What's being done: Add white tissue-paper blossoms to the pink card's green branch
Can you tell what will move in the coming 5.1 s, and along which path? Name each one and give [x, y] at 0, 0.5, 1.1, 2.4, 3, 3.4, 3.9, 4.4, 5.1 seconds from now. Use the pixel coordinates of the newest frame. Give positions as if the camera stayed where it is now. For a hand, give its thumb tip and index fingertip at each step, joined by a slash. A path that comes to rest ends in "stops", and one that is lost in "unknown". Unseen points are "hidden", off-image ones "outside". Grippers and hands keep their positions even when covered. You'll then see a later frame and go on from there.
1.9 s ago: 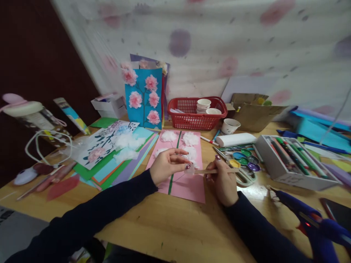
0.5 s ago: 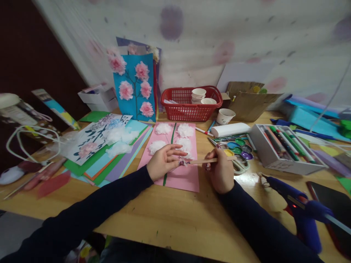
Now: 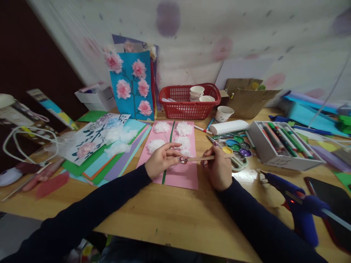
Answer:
white tissue-paper piece: [184, 159] [179, 153] [185, 156] [184, 154] [184, 154] [184, 154] [184, 154] [184, 154] hidden
white tissue-paper piece: hidden hidden hidden hidden hidden [122, 133] [128, 136] [121, 129] [185, 162]
left hand: [183, 160]/[181, 147] [177, 153]/[173, 138] [183, 155]/[183, 140] [169, 160]/[180, 155] [120, 134]/[120, 133] [122, 132]/[121, 132] [127, 137]/[124, 130] [121, 130]/[117, 124] [184, 164]/[184, 153]

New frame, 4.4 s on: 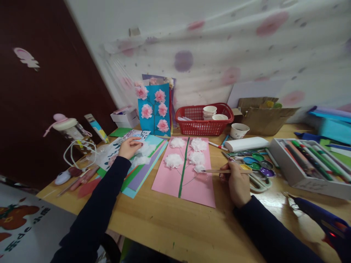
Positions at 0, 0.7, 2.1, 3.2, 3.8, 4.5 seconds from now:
thin wooden stick: [227, 171] [224, 175] [223, 177] [222, 176] [225, 171] [222, 175]
white tissue-paper piece: [144, 144] [201, 176] [198, 180] [198, 178] [203, 170] [203, 171]
left hand: [144, 144]/[141, 139] [199, 179]/[199, 168] [197, 183]/[197, 169] [197, 183]/[195, 166] [197, 172]/[199, 156] [199, 171]/[202, 156]
right hand: [228, 160]/[225, 170] [227, 160]/[222, 174] [225, 161]/[221, 176] [227, 160]/[221, 174] [226, 158]/[220, 171] [222, 163]/[218, 175]

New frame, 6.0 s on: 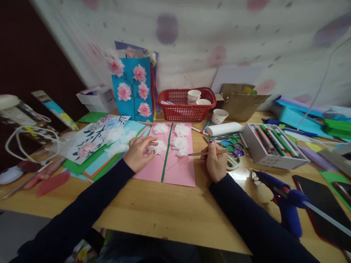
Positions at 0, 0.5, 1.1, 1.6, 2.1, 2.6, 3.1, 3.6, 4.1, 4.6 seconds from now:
pink card with green branch: [168, 152] [167, 152] [166, 153] [166, 157] [166, 162] stops
white tissue-paper piece: hidden hidden hidden hidden [122, 138] [127, 135] [162, 146] [184, 156] [183, 164] [183, 166]
left hand: [153, 151]/[157, 141] [159, 169]/[159, 151] [155, 169]/[158, 158] [143, 165]/[153, 164] [125, 137]/[123, 138] [129, 134]/[126, 134] [160, 146]/[158, 143] [186, 156]/[181, 153] [186, 160]/[184, 161] [187, 164]/[184, 161]
right hand: [210, 140]/[204, 152] [208, 141]/[204, 153] [216, 140]/[209, 151] [217, 141]/[210, 152] [218, 141]/[210, 153] [216, 142]/[208, 154] [213, 141]/[207, 153] [211, 141]/[205, 154] stops

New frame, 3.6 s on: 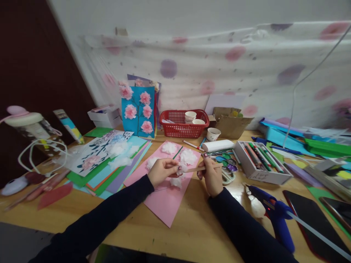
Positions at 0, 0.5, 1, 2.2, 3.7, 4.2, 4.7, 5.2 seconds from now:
thin wooden stick: [202, 169] [202, 171] [200, 171] [203, 171] [200, 175] [197, 181] [198, 179] [197, 185]
white tissue-paper piece: [182, 169] [181, 176] [181, 179] [183, 179] [175, 174] [178, 183] stops
left hand: [184, 169]/[179, 167] [184, 173]/[182, 174] [184, 177]/[182, 175] [185, 179]/[183, 177] [175, 176]/[174, 171] [174, 186]/[178, 177] [174, 185]/[180, 178] [175, 185]/[181, 179]
right hand: [205, 156]/[201, 168] [204, 157]/[200, 171] [204, 156]/[200, 171] [205, 157]/[203, 170] [203, 160]/[200, 175] [198, 166]/[193, 180] [198, 164]/[194, 178] [196, 170]/[192, 185]

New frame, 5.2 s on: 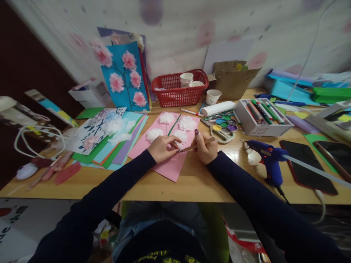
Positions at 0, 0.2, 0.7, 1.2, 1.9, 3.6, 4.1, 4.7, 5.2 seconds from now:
thin wooden stick: [197, 145] [197, 144] [193, 147] [198, 146] [193, 145] [207, 166] [207, 125] [202, 126] [196, 129]
white tissue-paper piece: [180, 148] [180, 148] [180, 148] [182, 147] [180, 128] [180, 128] [180, 128] [180, 128] hidden
white tissue-paper piece: hidden hidden hidden hidden hidden hidden [129, 119] [133, 107] [177, 129]
left hand: [177, 150]/[182, 143] [176, 150]/[182, 144] [177, 151]/[182, 144] [178, 150]/[182, 144] [132, 143]/[137, 142] [157, 160]/[162, 146] [130, 120]/[128, 120] [131, 107]/[132, 106] [173, 128]/[176, 121]

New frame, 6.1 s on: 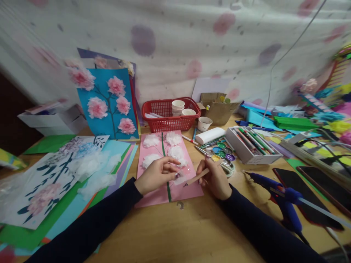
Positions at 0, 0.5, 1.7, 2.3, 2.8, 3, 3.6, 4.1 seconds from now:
thin wooden stick: [203, 173] [201, 172] [202, 173] [203, 172] [203, 171] [207, 167] stops
white tissue-paper piece: [182, 180] [180, 182] [182, 184] [183, 182] [182, 179] [177, 175] [186, 165] [185, 165]
left hand: [179, 177]/[180, 165] [179, 182]/[182, 169] [182, 186]/[184, 172] [180, 186]/[185, 167] [180, 178]/[182, 167] [176, 175]/[178, 163] [182, 168]/[187, 157] [181, 166]/[186, 153]
right hand: [205, 155]/[198, 174] [202, 155]/[195, 172] [203, 155]/[198, 172] [203, 155]/[198, 172] [204, 155]/[198, 171] [210, 152]/[202, 166] stops

